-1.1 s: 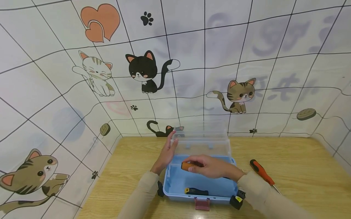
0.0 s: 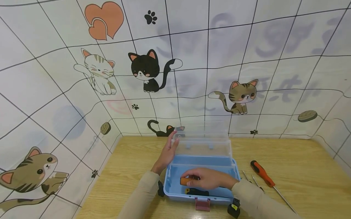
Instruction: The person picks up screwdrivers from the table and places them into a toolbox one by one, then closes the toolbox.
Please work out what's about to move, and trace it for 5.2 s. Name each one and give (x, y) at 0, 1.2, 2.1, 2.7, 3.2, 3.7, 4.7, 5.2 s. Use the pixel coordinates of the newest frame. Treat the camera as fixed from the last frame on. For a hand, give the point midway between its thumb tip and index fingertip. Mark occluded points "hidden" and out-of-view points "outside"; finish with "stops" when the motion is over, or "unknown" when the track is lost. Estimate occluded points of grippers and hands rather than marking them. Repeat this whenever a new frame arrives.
screwdriver with brown handle and black shaft: (188, 181) (192, 182) (193, 182) (193, 182) (193, 183) (194, 183) stops
right hand: (186, 182) (188, 183) (190, 183) stops

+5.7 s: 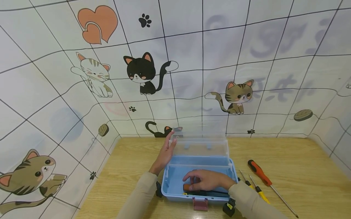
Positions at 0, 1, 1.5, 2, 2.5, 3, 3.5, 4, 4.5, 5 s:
screwdriver with brown handle and black shaft: (190, 188) (200, 190) stops
right hand: (189, 185) (189, 183) (193, 179) (203, 171) (214, 164) (228, 158) (242, 153) (251, 153) (257, 156) (257, 160)

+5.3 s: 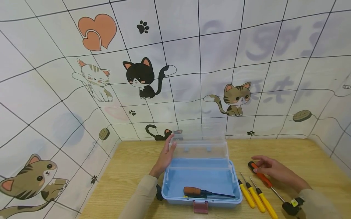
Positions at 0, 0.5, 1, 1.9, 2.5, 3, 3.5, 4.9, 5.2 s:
long screwdriver with red and black handle: (262, 176) (263, 173) (261, 173) (264, 171) (266, 168) (261, 165) (259, 165) (253, 166) (252, 164)

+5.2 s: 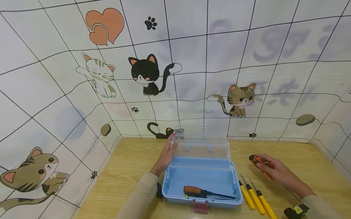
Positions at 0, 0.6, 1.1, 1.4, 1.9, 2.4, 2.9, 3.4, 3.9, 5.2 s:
long screwdriver with red and black handle: (259, 164) (258, 162) (255, 160) (254, 157) (251, 156) (249, 155) (244, 156) (239, 156) (236, 156) (222, 162)
right hand: (258, 159) (257, 156) (254, 155) (254, 154) (251, 153) (250, 152) (244, 153) (239, 154) (236, 154) (220, 160)

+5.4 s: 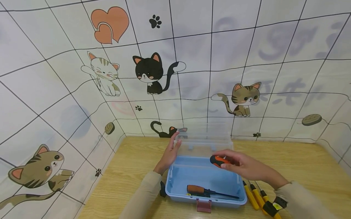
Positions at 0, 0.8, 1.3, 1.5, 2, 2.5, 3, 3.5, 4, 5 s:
long screwdriver with red and black handle: (223, 162) (213, 167) (209, 169) (208, 169) (206, 170) (203, 170) (200, 171) (197, 177) (196, 182) (195, 187)
right hand: (221, 160) (210, 166) (205, 169) (204, 168) (201, 169) (198, 170) (195, 171) (191, 177) (191, 183) (189, 187)

